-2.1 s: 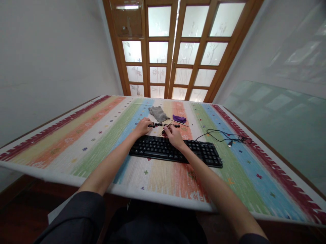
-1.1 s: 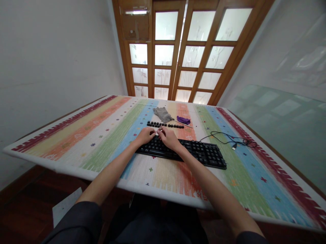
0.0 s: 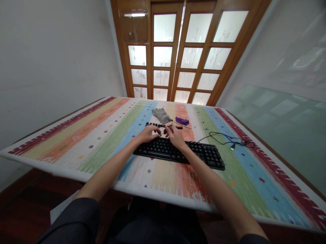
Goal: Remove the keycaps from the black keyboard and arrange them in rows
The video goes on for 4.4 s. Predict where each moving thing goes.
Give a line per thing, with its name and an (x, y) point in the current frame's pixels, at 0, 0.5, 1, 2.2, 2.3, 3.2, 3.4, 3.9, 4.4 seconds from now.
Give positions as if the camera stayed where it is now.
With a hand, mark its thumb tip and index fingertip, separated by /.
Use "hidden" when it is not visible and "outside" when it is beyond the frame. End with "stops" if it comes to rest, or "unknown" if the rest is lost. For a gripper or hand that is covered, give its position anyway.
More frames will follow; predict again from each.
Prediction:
thin dark keycap prying tool: (167, 129) (173, 130) (175, 129) (169, 130) (168, 130) (162, 130) (166, 128) (172, 128) (176, 128)
black keycap: (160, 134) (158, 130) (159, 129) hidden hidden (156, 127) (156, 127) hidden hidden
right hand: (166, 126)/(165, 130) (171, 127)/(171, 131) (173, 127)/(172, 130) (167, 130)/(167, 134) (166, 129)/(167, 133) (160, 129)/(162, 134) (164, 126)/(166, 132) (170, 126)/(170, 130) (174, 126)/(174, 131)

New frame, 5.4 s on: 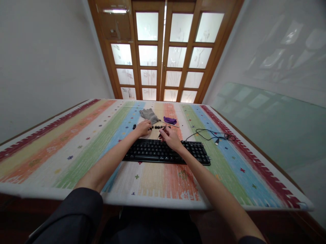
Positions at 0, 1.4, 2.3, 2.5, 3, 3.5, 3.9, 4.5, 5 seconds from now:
thin dark keycap prying tool: (162, 131) (160, 132) (160, 132) (159, 132) (152, 134) (152, 132) (157, 131) (160, 129) (167, 128)
left hand: (150, 130)/(151, 131) (151, 130)/(153, 129) (151, 130)/(153, 130) (150, 131)/(152, 131) (150, 135)/(151, 136) (150, 139)/(150, 141) (149, 139)/(152, 139) (154, 139)/(155, 135) (154, 134)/(156, 131)
right hand: (159, 130)/(160, 134) (157, 132)/(159, 135) (157, 133)/(159, 136) (156, 133)/(158, 136) (149, 136)/(150, 138) (149, 132)/(152, 136) (155, 129)/(157, 135) (159, 128)/(159, 130) (166, 125)/(166, 129)

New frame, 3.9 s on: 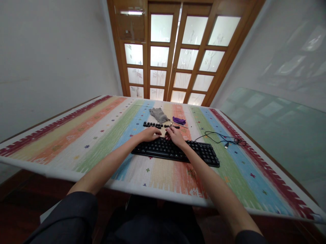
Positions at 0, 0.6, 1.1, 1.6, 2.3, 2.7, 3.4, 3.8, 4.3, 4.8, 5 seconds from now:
thin dark keycap prying tool: (168, 129) (172, 127) (178, 127) (181, 127) (180, 127) (180, 127) (176, 129) (171, 131) (168, 131) (172, 128) (173, 127)
left hand: (158, 136)/(161, 137) (164, 136)/(165, 133) (164, 132)/(166, 129) (163, 131)/(164, 131) (163, 129)/(164, 131) (163, 129)/(163, 130) (163, 129)/(164, 131) (162, 135)/(164, 136) (162, 136)/(163, 138) (159, 136)/(165, 134) (164, 138)/(166, 135)
right hand: (166, 127)/(167, 133) (171, 126)/(170, 128) (177, 124)/(176, 127) (180, 125)/(178, 128) (180, 126)/(177, 129) (180, 127)/(177, 129) (174, 129)/(173, 132) (169, 131)/(169, 134) (165, 131)/(167, 136) (170, 127)/(170, 131) (171, 127)/(171, 130)

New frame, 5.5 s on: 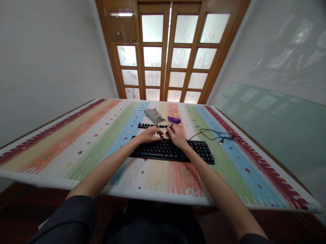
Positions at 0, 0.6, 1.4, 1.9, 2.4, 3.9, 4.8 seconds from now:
black keycap: (161, 135) (161, 132) (160, 128) stops
left hand: (161, 139)/(162, 136) (159, 134)/(161, 135) (160, 129)/(161, 131) (160, 129)/(162, 128) stops
right hand: (166, 128)/(167, 131) (171, 126)/(172, 130) (172, 127)/(172, 131) stops

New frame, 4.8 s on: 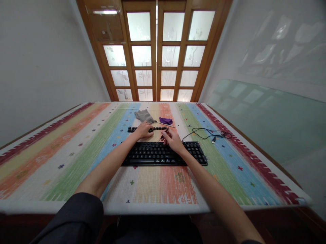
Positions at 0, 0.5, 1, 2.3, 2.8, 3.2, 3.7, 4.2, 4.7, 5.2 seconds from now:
thin dark keycap prying tool: (165, 131) (165, 132) (165, 132) (163, 133) (159, 134) (152, 138) (156, 131) (159, 130) (163, 130) (166, 130)
left hand: (152, 133)/(153, 130) (152, 133)/(153, 130) (154, 133)/(156, 130) (151, 134)/(152, 132) (149, 145)/(151, 146) (147, 146)/(150, 146) (150, 144)/(153, 140) (155, 143)/(157, 136) (156, 139)/(155, 137) (154, 134)/(154, 133)
right hand: (162, 132)/(163, 135) (162, 132)/(163, 136) (162, 132)/(163, 135) (160, 133)/(161, 136) (155, 135)/(157, 138) (149, 139)/(151, 141) (152, 133)/(155, 137) (156, 131)/(157, 133) (162, 130)/(161, 131) (166, 128)/(165, 130)

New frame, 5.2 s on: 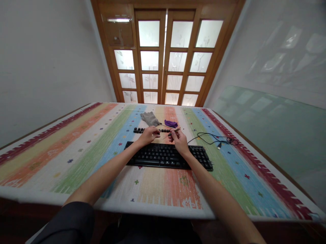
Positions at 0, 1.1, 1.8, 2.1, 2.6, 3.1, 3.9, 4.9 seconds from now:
thin dark keycap prying tool: (172, 132) (173, 133) (173, 134) (173, 134) (175, 132) (170, 133) (165, 137) (168, 132)
left hand: (160, 136)/(160, 135) (161, 135)/(160, 136) (161, 134)/(160, 135) (161, 135)/(160, 135) (161, 135)/(160, 136) (158, 140)/(161, 142) (158, 145)/(162, 146) (160, 146)/(163, 143)
right hand: (172, 131)/(171, 132) (172, 131)/(171, 134) (172, 133)/(171, 135) (172, 133)/(171, 134) (172, 133)/(173, 134) (167, 135)/(168, 136) (162, 139)/(164, 142) (165, 131)/(167, 136)

